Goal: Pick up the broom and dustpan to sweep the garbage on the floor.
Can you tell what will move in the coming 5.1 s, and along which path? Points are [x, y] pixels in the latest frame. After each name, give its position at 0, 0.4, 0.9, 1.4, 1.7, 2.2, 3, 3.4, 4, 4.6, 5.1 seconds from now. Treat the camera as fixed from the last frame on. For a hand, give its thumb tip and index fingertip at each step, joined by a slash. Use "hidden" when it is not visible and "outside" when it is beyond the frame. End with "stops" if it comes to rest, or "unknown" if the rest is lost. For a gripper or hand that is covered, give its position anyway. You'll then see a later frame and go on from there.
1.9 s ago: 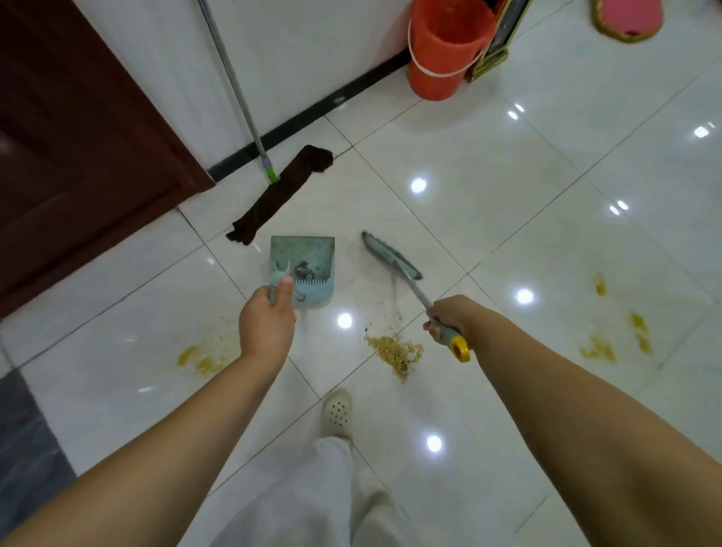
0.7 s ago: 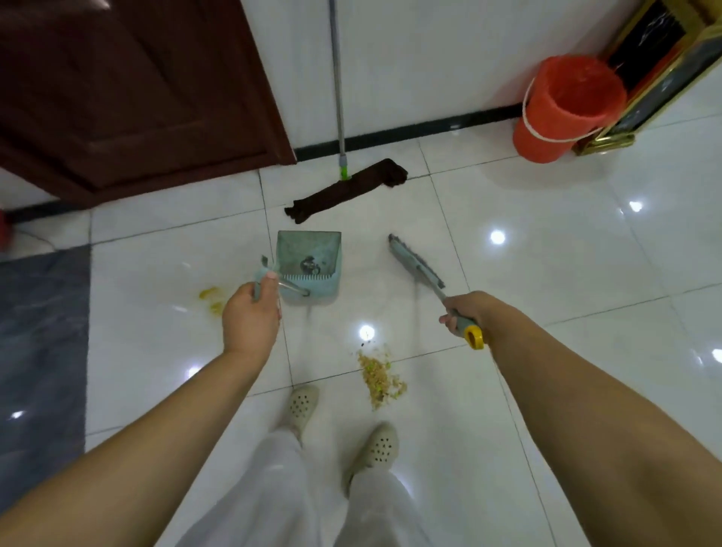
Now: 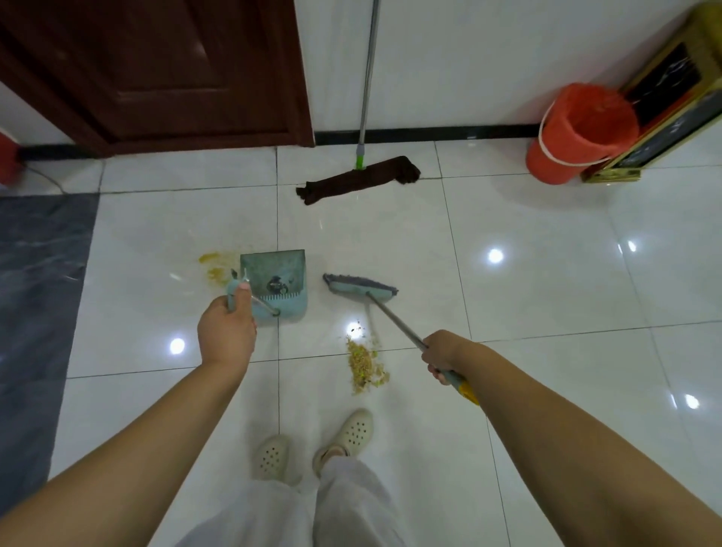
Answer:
teal long-handled dustpan: [274, 285] [256, 268] [244, 273] [226, 328] [209, 393] [187, 499] [266, 522] outside outside [183, 545] outside
teal broom with yellow-tipped handle: [390, 315] [387, 259] [361, 255] [367, 342] [365, 413] [365, 527] outside outside outside outside outside
pile of yellow food scraps: [364, 365] [364, 365] [364, 365] [364, 365] [364, 365] [358, 400] [361, 394] [361, 394] [361, 394] [361, 394] [331, 417]
left hand: [238, 281]/[249, 311] [212, 272]/[226, 302] [200, 295]/[217, 318] [187, 339]/[204, 367] [161, 397]/[178, 424] [139, 492]/[154, 517] [226, 515]/[230, 544] [226, 529]/outside [146, 517]/outside [168, 510]/[142, 532] [183, 515]/[156, 535]
right hand: [427, 356]/[423, 358] [407, 298]/[404, 298] [381, 282]/[381, 284] [430, 388]/[418, 387] [429, 478]/[420, 468] outside outside outside outside outside outside

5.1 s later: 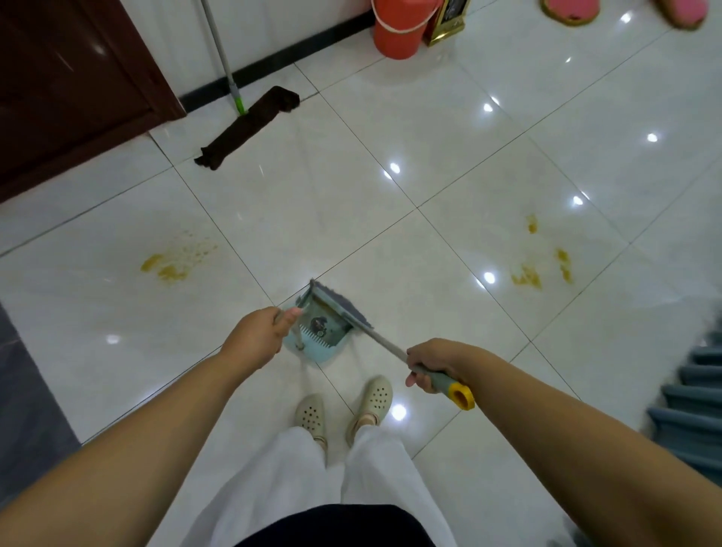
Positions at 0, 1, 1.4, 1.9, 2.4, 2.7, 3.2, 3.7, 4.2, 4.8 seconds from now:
teal long-handled dustpan: [318, 328] [288, 356] [287, 364] [287, 376] [282, 381] [288, 390] [284, 428] [286, 444] [241, 462] [176, 520]
teal broom with yellow-tipped handle: [379, 338] [379, 342] [392, 339] [361, 377] [366, 364] [365, 379] [371, 371] [361, 409] [342, 395] [283, 457]
pile of yellow food scraps: [348, 292] [290, 342] [291, 349] [292, 364] [283, 366] [292, 374] [287, 414] [287, 430] [242, 446] [179, 503]
left hand: [296, 305]/[285, 334] [266, 343]/[254, 373] [268, 345]/[254, 375] [269, 345]/[257, 374] [255, 364]/[241, 394] [258, 368]/[246, 398] [235, 407]/[223, 444] [229, 429]/[217, 471] [161, 472]/[153, 506] [110, 502]/outside
right hand: [415, 365]/[414, 372] [420, 373]/[427, 378] [433, 370]/[434, 376] [415, 408]/[417, 421] [406, 391]/[407, 397] [420, 402]/[419, 406] [403, 388]/[408, 391] [416, 425]/[413, 424] [373, 415]/[377, 418] [339, 484]/[342, 486]

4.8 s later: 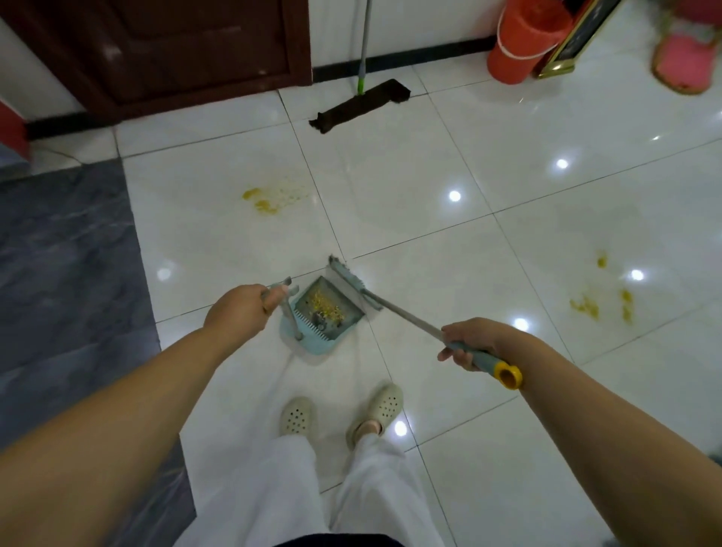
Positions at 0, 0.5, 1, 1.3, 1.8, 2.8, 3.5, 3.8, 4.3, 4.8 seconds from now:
teal long-handled dustpan: [319, 318] [273, 330] [245, 336] [237, 335] [236, 339] [494, 128] outside outside outside outside
teal broom with yellow-tipped handle: [399, 311] [348, 346] [357, 321] [321, 341] [328, 316] [593, 141] outside outside outside outside
pile of yellow food scraps: [325, 307] [276, 316] [249, 323] [244, 323] [240, 328] [499, 118] outside outside outside outside
left hand: [282, 284]/[266, 314] [243, 292]/[223, 323] [204, 297]/[183, 330] [195, 300]/[173, 334] [206, 298]/[187, 336] [467, 105]/[441, 136] outside outside outside outside
right hand: [446, 340]/[443, 349] [391, 372]/[390, 379] [392, 348]/[391, 354] [354, 367]/[353, 372] [375, 340]/[373, 348] [625, 163]/[612, 172] [696, 15]/[681, 29] outside outside outside

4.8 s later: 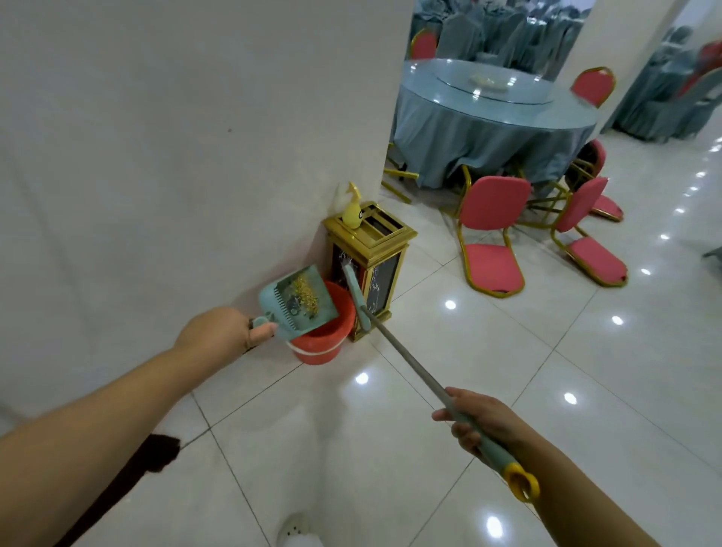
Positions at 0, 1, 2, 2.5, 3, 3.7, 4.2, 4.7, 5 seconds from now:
teal long-handled dustpan: [299, 303] [298, 280] [331, 307] [335, 321] [329, 359] [299, 454] [281, 434] [261, 403] [266, 397]
teal broom with yellow-tipped handle: [402, 351] [381, 311] [426, 338] [428, 340] [409, 339] [354, 354] [309, 356] [280, 368] [277, 353]
left hand: [276, 322]/[243, 337] [280, 337]/[257, 325] [312, 418]/[293, 403] [318, 426]/[295, 415] [319, 337]/[292, 377] [244, 419]/[247, 458] [252, 418]/[277, 444] [271, 395]/[290, 415] [275, 408]/[288, 417]
right hand: [446, 405]/[439, 391] [419, 351]/[413, 345] [462, 366]/[454, 363] [470, 368]/[461, 367] [451, 370]/[442, 368] [391, 372]/[381, 367] [348, 368]/[336, 370] [306, 367]/[298, 372] [298, 352]/[294, 359]

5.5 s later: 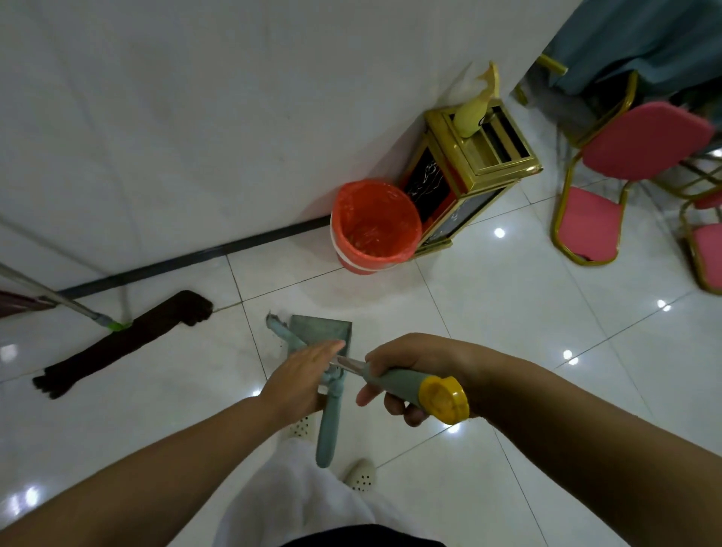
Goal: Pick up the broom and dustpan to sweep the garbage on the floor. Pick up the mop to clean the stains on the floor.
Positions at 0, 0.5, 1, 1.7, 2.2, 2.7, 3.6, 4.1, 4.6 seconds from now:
teal long-handled dustpan: [323, 344] [311, 344] [282, 325] [416, 314] [520, 264] [533, 261] [465, 268] hidden hidden
teal broom with yellow-tipped handle: [349, 364] [352, 367] [348, 310] [484, 260] [583, 222] [595, 217] [572, 200] hidden hidden
left hand: [338, 400]/[340, 343] [347, 402]/[354, 375] [358, 344]/[357, 333] [392, 299]/[394, 296] [443, 257]/[441, 262] [464, 243]/[462, 250] [361, 241]/[368, 237] [51, 291]/[56, 283] outside
right hand: [369, 366]/[358, 380] [372, 359]/[356, 365] [353, 295]/[353, 275] [499, 230]/[501, 220] [569, 202]/[568, 189] [588, 195]/[584, 179] [407, 204]/[402, 209] [82, 204]/[63, 199] outside

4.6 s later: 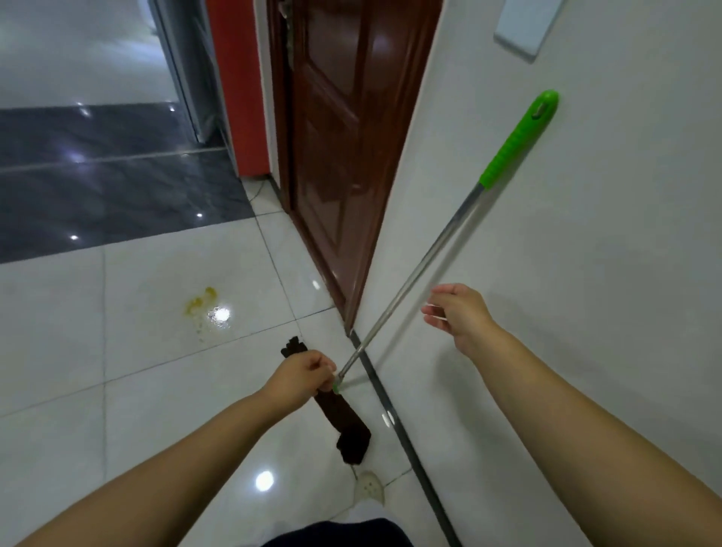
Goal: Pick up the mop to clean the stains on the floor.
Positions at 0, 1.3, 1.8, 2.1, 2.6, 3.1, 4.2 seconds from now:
flat mop with green grip and brown cloth: [423, 265] [314, 211] [195, 160] [162, 188] [212, 315] [268, 394] [285, 449]
left hand: [327, 368]/[334, 372] [231, 313]/[243, 311] [144, 337]/[158, 334] [124, 341]/[138, 338] [186, 344]/[197, 345] [258, 386]/[260, 389] [278, 453]/[280, 455]
right hand: [431, 302]/[431, 293] [294, 146]/[298, 172] [154, 78]/[161, 102] [116, 163]/[122, 171] [187, 302]/[192, 307] [264, 389]/[254, 398] [280, 481]/[278, 479]

